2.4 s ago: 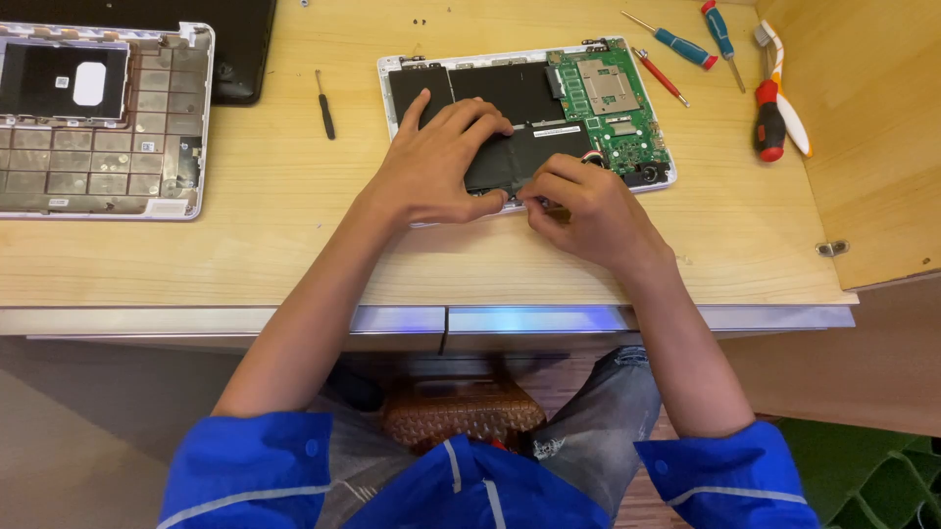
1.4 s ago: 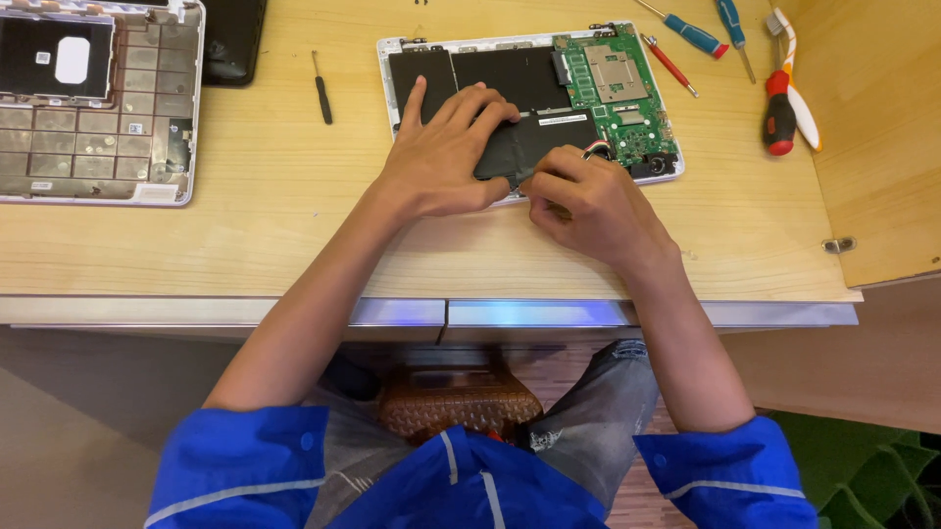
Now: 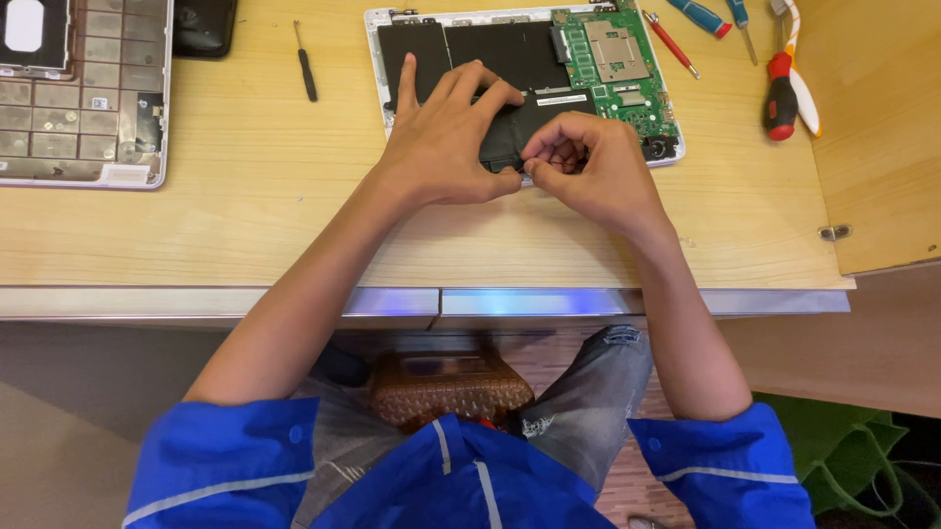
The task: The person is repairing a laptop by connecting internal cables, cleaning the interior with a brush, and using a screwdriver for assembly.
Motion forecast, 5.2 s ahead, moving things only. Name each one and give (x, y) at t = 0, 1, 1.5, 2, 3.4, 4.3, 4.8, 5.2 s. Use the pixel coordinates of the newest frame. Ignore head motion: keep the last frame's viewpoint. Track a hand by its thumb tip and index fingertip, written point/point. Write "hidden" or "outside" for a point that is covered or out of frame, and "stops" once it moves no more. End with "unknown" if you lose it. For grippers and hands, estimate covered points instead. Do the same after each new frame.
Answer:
left hand: (516, 176)/(515, 103) (530, 166)/(514, 106) (522, 160)/(516, 105) (559, 167)/(517, 101) (563, 152)/(518, 100) (573, 151)/(517, 98) stops
right hand: (532, 165)/(527, 162) (552, 168)/(554, 154) (569, 161)/(558, 156) (575, 165)/(574, 148) (572, 149)/(591, 137) (591, 158)/(601, 147) (599, 161)/(614, 151) (597, 155)/(627, 141)

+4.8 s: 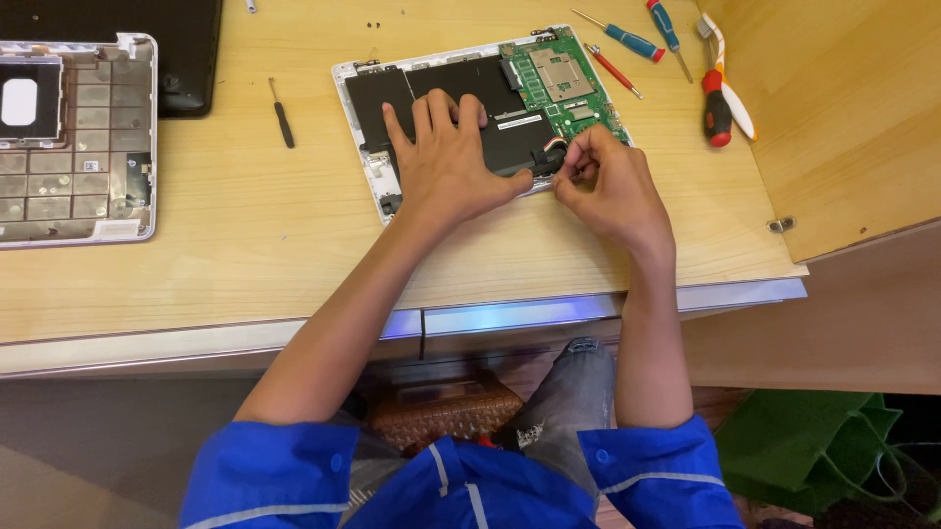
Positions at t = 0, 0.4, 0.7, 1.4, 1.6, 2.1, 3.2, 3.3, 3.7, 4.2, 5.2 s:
left hand: (530, 178)/(476, 126) (532, 177)/(476, 129) (533, 176)/(476, 128) (543, 169)/(517, 114) (558, 169)/(517, 115) (562, 160)/(516, 109) (565, 160)/(514, 110) (564, 161)/(513, 111) (563, 160)/(514, 115) (560, 163)/(514, 113) (570, 159)/(516, 116)
right hand: (558, 180)/(570, 169) (556, 174)/(581, 160) (565, 175)/(580, 155) (563, 173)/(579, 154) (567, 174)/(579, 154) (568, 162)/(582, 147) (570, 162)/(595, 152) (572, 162)/(594, 150) (577, 159)/(599, 138) (583, 169)/(579, 164) (585, 172)/(574, 168)

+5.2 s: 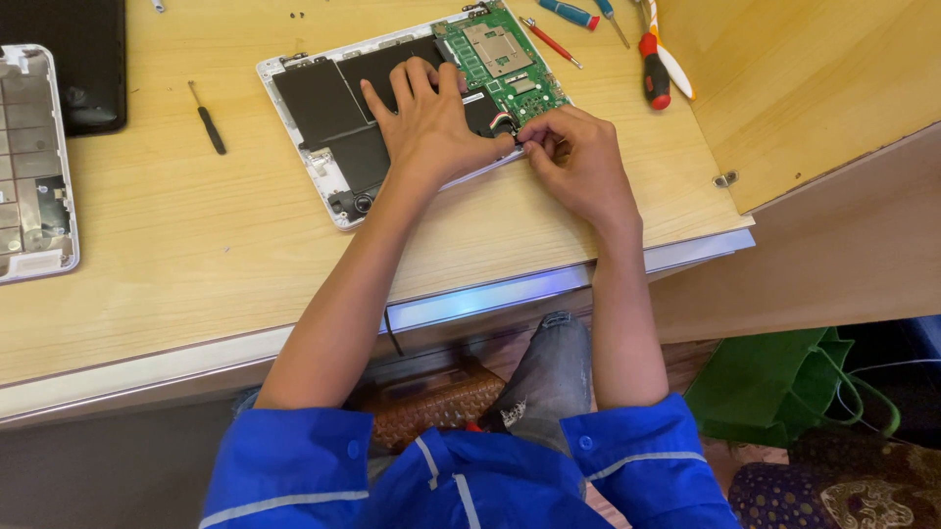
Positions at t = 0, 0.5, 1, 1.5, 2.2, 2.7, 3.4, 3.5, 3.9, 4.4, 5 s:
open white laptop with battery and green board: (415, 112) (417, 114) (416, 111) (435, 109) (424, 110) stops
white laptop bottom cover: (29, 162) (29, 162) (29, 162) (29, 162) (29, 162) (29, 162) (29, 162) (29, 162) outside outside (25, 102)
left hand: (516, 135)/(457, 96) (513, 139)/(457, 98) (501, 118)/(455, 91) (318, 64)/(294, 70) (280, 99)/(266, 111) (120, 55)/(137, 53) (109, 79)/(120, 78) (81, 82)/(87, 74) (113, 139)/(8, 126) outside (251, 188)/(259, 200)
right hand: (532, 146)/(520, 143) (533, 139)/(535, 131) (560, 125)/(556, 127) (566, 114)/(573, 99) (568, 110)/(567, 106) (565, 111)/(566, 99) (564, 110)/(563, 97) (562, 111)/(564, 97) (564, 107)/(559, 95) (561, 109)/(558, 100) (572, 85)/(556, 74)

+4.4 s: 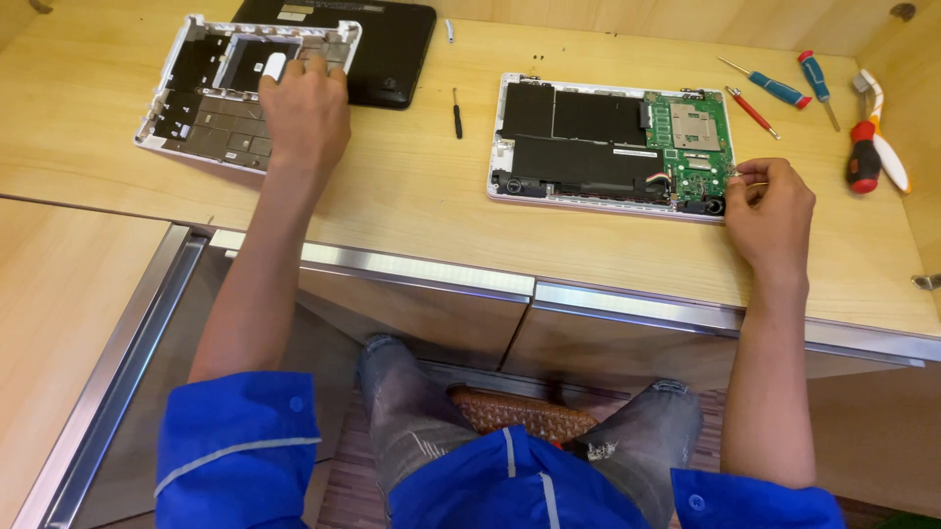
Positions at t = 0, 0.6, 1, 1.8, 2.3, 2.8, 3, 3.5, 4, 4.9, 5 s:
white laptop bottom cover: (247, 97) (422, 78) (665, 72) (689, 33) outside (611, 8) (613, 9) (617, 7) (619, 6) (649, 34) (627, 23)
orange and white toothbrush: (878, 128) (878, 128) (878, 128) (878, 128) (883, 113) (879, 110) (871, 112) (921, 74) outside (570, 13) (557, 47)
left hand: (326, 99)/(327, 98) (489, 159)/(489, 168) (694, 224)/(681, 191) (546, 7)/(561, 43) outside/(522, 18) outside/(492, 48) outside/(476, 52) outside/(480, 52) outside/(508, 49) (502, 12)/(531, 64) (483, 8)/(518, 60)
right hand: (740, 181)/(740, 173) (756, 156)/(743, 145) (762, 159)/(753, 138) outside (872, 96)/(877, 85) (860, 140)/(875, 152) (850, 131)/(878, 148) (902, 93)/(904, 105) (637, 16)/outside (581, 51)/(578, 37) (571, 75)/(572, 69)

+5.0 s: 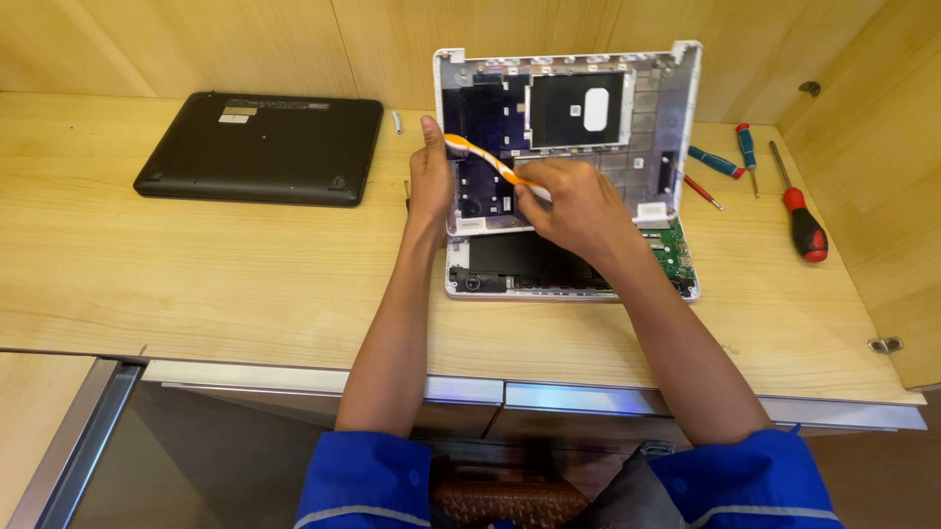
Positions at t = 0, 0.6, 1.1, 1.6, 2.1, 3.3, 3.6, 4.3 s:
white laptop bottom cover: (563, 141) (557, 148) (549, 146) (547, 147) (544, 143) (553, 131) (552, 129) (487, 105)
orange and white toothbrush: (500, 168) (505, 184) (499, 198) (514, 170) (535, 138) (533, 125) (525, 125) (510, 159)
left hand: (423, 129)/(464, 168) (424, 125)/(446, 164) (414, 124)/(438, 153) (415, 116)/(409, 159) (414, 115)/(410, 159) (439, 118)/(448, 152) (442, 120)/(451, 154) (387, 115)/(399, 137)
right hand: (517, 188)/(517, 181) (529, 197)/(524, 190) (522, 207)/(521, 202) (545, 174)/(538, 166) (560, 154)/(557, 138) (540, 172)/(541, 152) (538, 171)/(534, 157) (535, 191)/(529, 178)

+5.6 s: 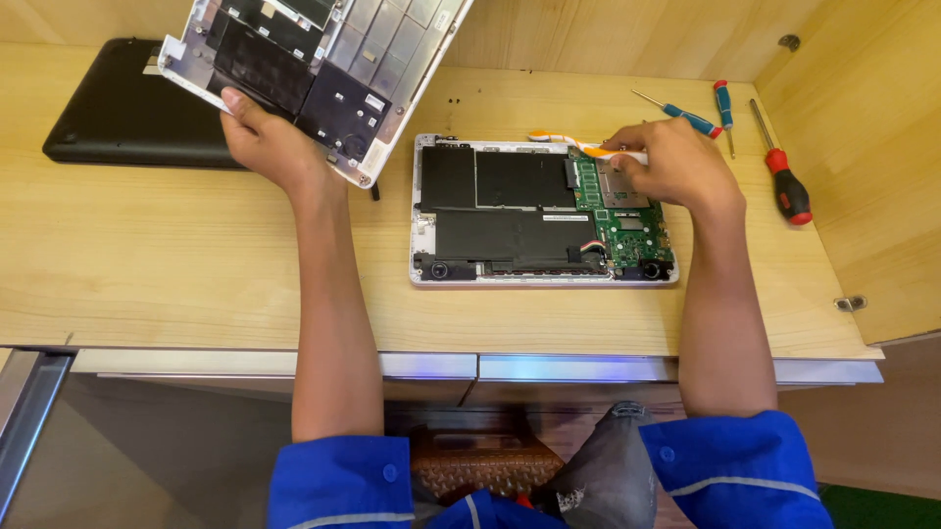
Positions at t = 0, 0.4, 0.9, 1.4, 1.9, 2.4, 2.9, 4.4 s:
white laptop bottom cover: (321, 51) (205, 78) outside outside outside stops
orange and white toothbrush: (591, 148) (602, 183) (618, 183) (602, 173) (465, 217) (487, 219) (500, 254) (487, 170)
left hand: (223, 94)/(261, 85) (100, 175)/(120, 147) outside outside (206, 234)/(226, 240) (458, 147)/(454, 149) (456, 135)/(439, 145) (414, 179)/(440, 156)
right hand: (623, 158)/(610, 150) (636, 188)/(611, 181) (649, 189)/(630, 183) (638, 177)/(614, 171) (494, 227)/(481, 222) (516, 223)/(498, 218) (537, 261)/(503, 253) (515, 185)/(509, 179)

